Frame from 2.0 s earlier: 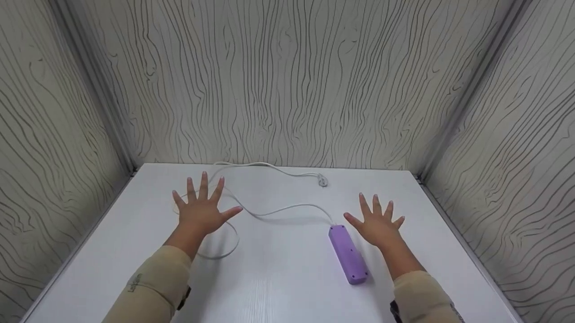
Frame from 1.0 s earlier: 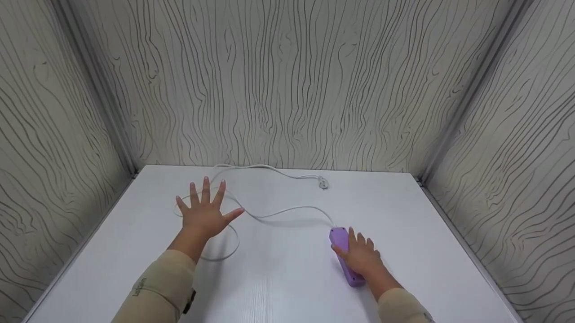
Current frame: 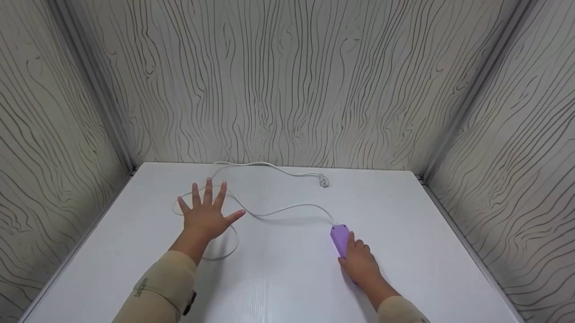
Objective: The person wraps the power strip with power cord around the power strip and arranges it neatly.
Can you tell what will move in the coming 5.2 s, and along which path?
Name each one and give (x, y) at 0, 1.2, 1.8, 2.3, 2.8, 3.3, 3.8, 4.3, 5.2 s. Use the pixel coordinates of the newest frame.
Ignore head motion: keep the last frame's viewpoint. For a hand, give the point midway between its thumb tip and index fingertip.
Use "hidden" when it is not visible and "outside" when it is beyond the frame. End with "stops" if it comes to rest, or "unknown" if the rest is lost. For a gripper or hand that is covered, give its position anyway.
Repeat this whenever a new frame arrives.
purple power strip with white cord: (345, 249) (344, 211) (328, 208) (325, 205) (316, 206) (310, 213) (309, 231) (305, 245) (303, 270)
left hand: (242, 205) (255, 212) (274, 211) (285, 216) (302, 229) (307, 243) (301, 245) (292, 250) (286, 223)
right hand: (353, 253) (354, 218) (337, 216) (333, 214) (327, 218) (320, 224) (317, 240) (312, 253) (312, 276)

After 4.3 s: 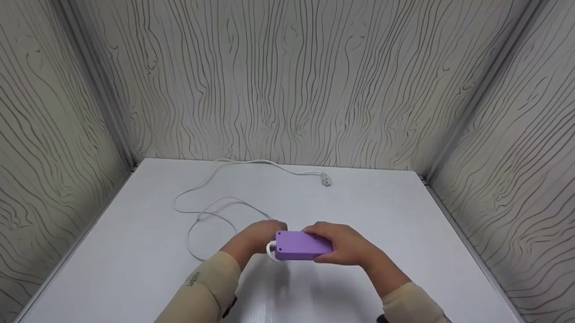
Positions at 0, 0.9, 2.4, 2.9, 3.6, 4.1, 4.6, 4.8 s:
purple power strip with white cord: (307, 246) (305, 271) (319, 232) (337, 211) (341, 194) (342, 194) (334, 204) (330, 206)
left hand: (294, 250) (288, 223) (286, 193) (287, 216) (283, 238) (284, 254) (284, 251) (283, 242)
right hand: (314, 253) (313, 277) (327, 240) (347, 221) (351, 206) (351, 203) (342, 212) (338, 215)

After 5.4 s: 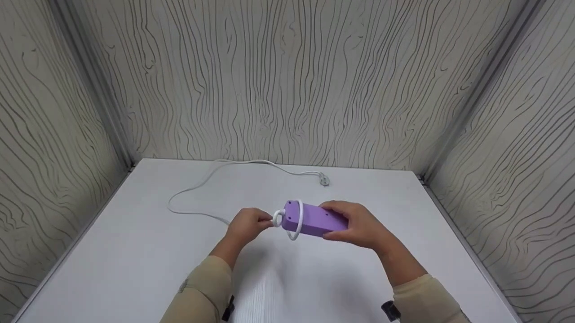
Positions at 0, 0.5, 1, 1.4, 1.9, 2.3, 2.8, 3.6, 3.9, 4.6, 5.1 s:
purple power strip with white cord: (319, 222) (310, 233) (306, 247) (304, 243) (306, 234) (313, 226) (317, 218) (325, 205) (323, 202) (315, 228) (316, 239)
left hand: (281, 231) (279, 220) (280, 212) (281, 209) (290, 215) (300, 223) (302, 232) (301, 236) (303, 241) (308, 256) (298, 258)
right hand: (326, 230) (318, 242) (314, 253) (313, 252) (317, 242) (321, 235) (329, 227) (333, 214) (331, 212) (322, 234) (324, 247)

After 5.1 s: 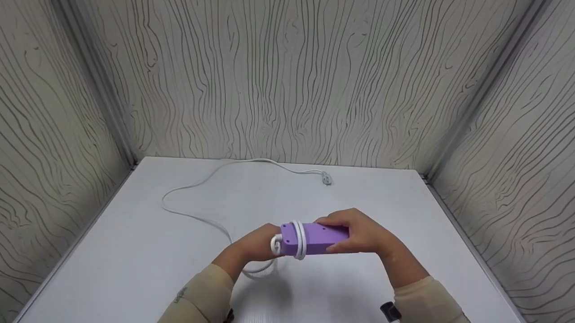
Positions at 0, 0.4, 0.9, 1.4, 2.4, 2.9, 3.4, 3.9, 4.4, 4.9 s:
purple power strip with white cord: (319, 239) (315, 252) (316, 259) (318, 270) (319, 278) (317, 265) (319, 254) (324, 232) (326, 221) (326, 217)
left hand: (301, 257) (288, 250) (292, 245) (289, 238) (296, 232) (301, 229) (305, 233) (310, 246) (313, 258) (305, 251)
right hand: (326, 246) (321, 260) (324, 265) (325, 275) (327, 284) (326, 275) (329, 264) (333, 243) (336, 232) (336, 227)

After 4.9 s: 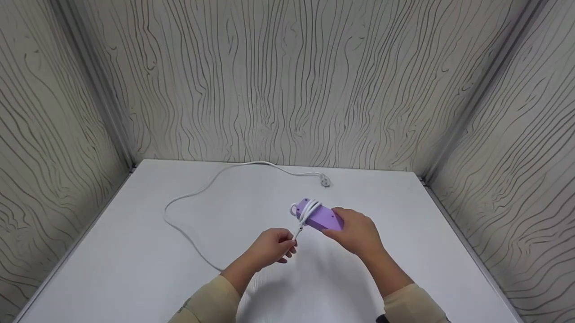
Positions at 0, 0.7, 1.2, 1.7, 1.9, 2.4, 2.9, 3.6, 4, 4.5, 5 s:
purple power strip with white cord: (324, 218) (328, 209) (322, 224) (323, 231) (322, 240) (317, 260) (313, 272) (309, 260) (313, 246) (316, 229) (327, 212)
left hand: (304, 253) (303, 252) (300, 257) (296, 265) (292, 265) (290, 248) (290, 235) (292, 233) (301, 237) (304, 236) (302, 242)
right hand: (335, 229) (337, 220) (329, 231) (331, 240) (331, 247) (324, 267) (318, 279) (317, 271) (319, 255) (324, 238) (337, 222)

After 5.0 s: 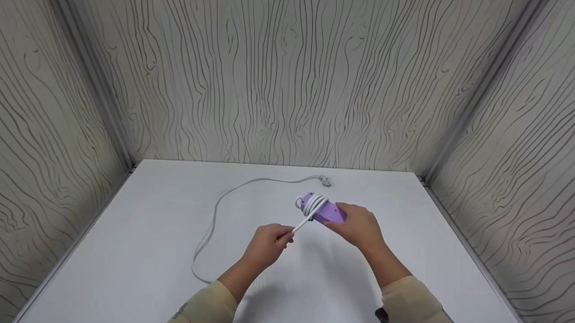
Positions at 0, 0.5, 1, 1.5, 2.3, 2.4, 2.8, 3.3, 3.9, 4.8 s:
purple power strip with white cord: (327, 212) (331, 203) (327, 204) (322, 213) (309, 239) (308, 247) (310, 260) (311, 278) (313, 296) (317, 283)
right hand: (337, 222) (340, 211) (334, 212) (326, 222) (314, 248) (314, 254) (315, 266) (318, 284) (320, 303) (326, 290)

